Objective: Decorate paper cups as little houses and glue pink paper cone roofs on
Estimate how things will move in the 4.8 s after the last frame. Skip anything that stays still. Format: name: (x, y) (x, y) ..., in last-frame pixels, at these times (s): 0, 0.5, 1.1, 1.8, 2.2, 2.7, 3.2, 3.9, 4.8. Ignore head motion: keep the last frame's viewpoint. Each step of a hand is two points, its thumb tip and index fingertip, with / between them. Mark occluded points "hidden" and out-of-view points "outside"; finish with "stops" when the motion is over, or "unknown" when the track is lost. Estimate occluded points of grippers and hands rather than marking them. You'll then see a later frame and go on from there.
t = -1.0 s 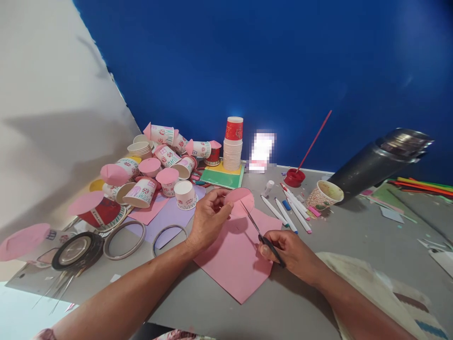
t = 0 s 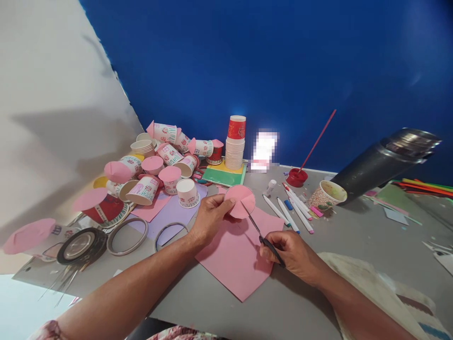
small pink paper circle (cone roof): (240, 201) (240, 202) (240, 202) (240, 204) (239, 203) (239, 204) (240, 202) (249, 219) (259, 230)
black-handled scissors: (262, 238) (262, 239) (262, 240) (262, 241) (263, 240) (265, 236) (270, 227) (270, 230) (272, 245)
left hand: (237, 200)/(232, 213) (238, 200)/(237, 211) (241, 204)/(237, 212) (239, 207)/(235, 216) (235, 208)/(233, 214) (235, 208)/(233, 214) (241, 204)/(235, 213) (251, 223)/(246, 229) (261, 233)/(260, 237)
right hand: (256, 250)/(271, 260) (254, 250)/(272, 262) (255, 253)/(272, 263) (255, 253)/(273, 263) (255, 248)/(275, 257) (263, 244)/(281, 250) (272, 237)/(281, 243) (275, 234)/(278, 238) (268, 229)/(279, 246)

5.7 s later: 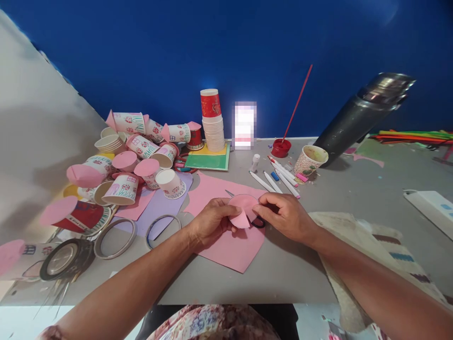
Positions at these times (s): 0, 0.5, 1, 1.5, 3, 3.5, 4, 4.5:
small pink paper circle (cone roof): (243, 210) (243, 211) (243, 207) (239, 201) (225, 187) (212, 185) (212, 187) (215, 192)
small white glue bottle: (255, 162) (255, 162) (255, 162) (255, 162) (255, 162) (251, 162) (234, 190) (233, 192)
left hand: (245, 212)/(246, 220) (246, 212)/(248, 216) (250, 215)/(246, 214) (241, 206)/(242, 216) (230, 193)/(227, 198) (221, 188)/(215, 189) (222, 189)/(215, 191) (225, 199)/(224, 195)
right hand: (255, 206)/(266, 218) (255, 206)/(267, 218) (254, 204)/(255, 210) (258, 195)/(263, 203) (258, 164)/(262, 155) (246, 165)/(249, 167) (232, 194)/(231, 188) (231, 190)/(229, 187)

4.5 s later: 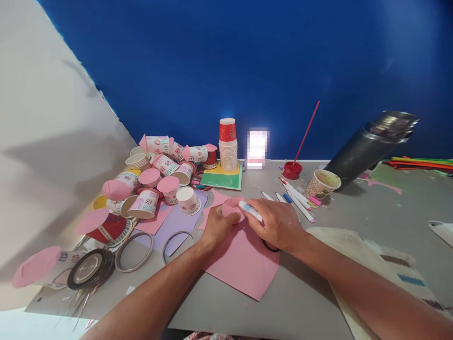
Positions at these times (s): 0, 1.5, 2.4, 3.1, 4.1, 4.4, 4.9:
small white glue bottle: (250, 211) (265, 199) (260, 203) (261, 203) (258, 207) (260, 200) (264, 184)
left hand: (242, 217)/(241, 214) (244, 218)/(243, 212) (244, 220)/(243, 210) (244, 221)/(243, 209) (245, 218)/(240, 211) (245, 217)/(242, 207) (242, 211)/(236, 203)
right hand: (248, 209)/(246, 206) (262, 198)/(261, 195) (259, 203)/(261, 206) (260, 203)/(260, 202) (256, 206)/(254, 203) (258, 200)/(255, 194) (261, 192)/(259, 187)

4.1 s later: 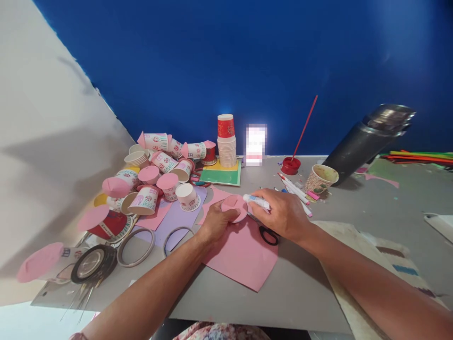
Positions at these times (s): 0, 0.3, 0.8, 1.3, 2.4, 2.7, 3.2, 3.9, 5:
small pink paper circle (cone roof): (234, 208) (235, 208) (233, 204) (228, 203) (236, 202) (243, 202) (243, 207) (245, 210) (244, 214)
small white glue bottle: (256, 201) (258, 195) (262, 179) (249, 203) (262, 195) (265, 193) (261, 201) stops
left hand: (244, 213)/(239, 206) (243, 212)/(241, 202) (240, 205)/(235, 198) (239, 205)/(235, 201) (243, 204)/(232, 205) (237, 198)/(233, 201) (240, 201)/(239, 204) (243, 204)/(236, 198) (240, 206)/(238, 213)
right hand: (254, 200)/(252, 197) (256, 195)/(253, 189) (258, 187)/(257, 182) (249, 203)/(245, 198) (242, 202)/(250, 205) (249, 200)/(257, 204) (250, 204)/(255, 208) (243, 205)/(250, 210) (243, 208)/(252, 213)

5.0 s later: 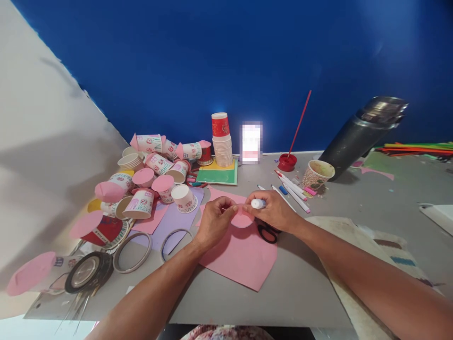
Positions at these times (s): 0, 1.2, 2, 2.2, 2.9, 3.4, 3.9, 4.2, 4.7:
right hand: (240, 208)/(249, 212) (246, 206)/(253, 212) (249, 207)/(260, 212) (249, 207)/(260, 212) (244, 207)/(248, 210) (247, 208)/(251, 215) stops

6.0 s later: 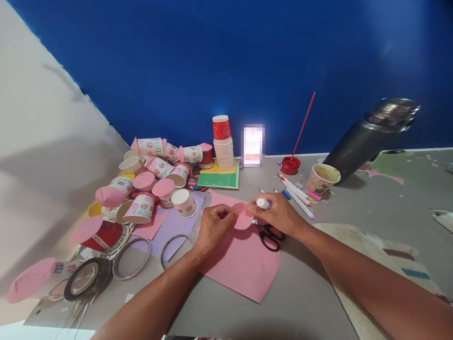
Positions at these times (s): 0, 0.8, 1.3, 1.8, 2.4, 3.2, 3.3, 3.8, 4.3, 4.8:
small pink paper circle (cone roof): (242, 216) (238, 209) (239, 205) (241, 204) (232, 212) (235, 214) (235, 213) (237, 211) (240, 209) (241, 205)
small white glue bottle: (263, 203) (257, 217) (268, 197) (272, 192) (248, 198) (242, 210) (240, 208) (238, 206) (239, 202) (240, 199)
left hand: (238, 213)/(238, 221) (225, 212)/(235, 196) (228, 199)/(232, 195) (239, 205)/(241, 204) (214, 189)/(235, 193) (227, 197)/(243, 196) (230, 196)/(243, 196) (230, 198)/(244, 204) (226, 197)/(244, 199) (222, 196)/(239, 196)
right hand: (244, 207)/(255, 215) (240, 219)/(243, 207) (248, 209)/(255, 211) (251, 200)/(257, 206) (248, 202)/(244, 200) (240, 212)/(242, 209) (241, 211)/(241, 209) (247, 210)/(240, 205) (251, 206)/(241, 201) (249, 203)/(242, 200)

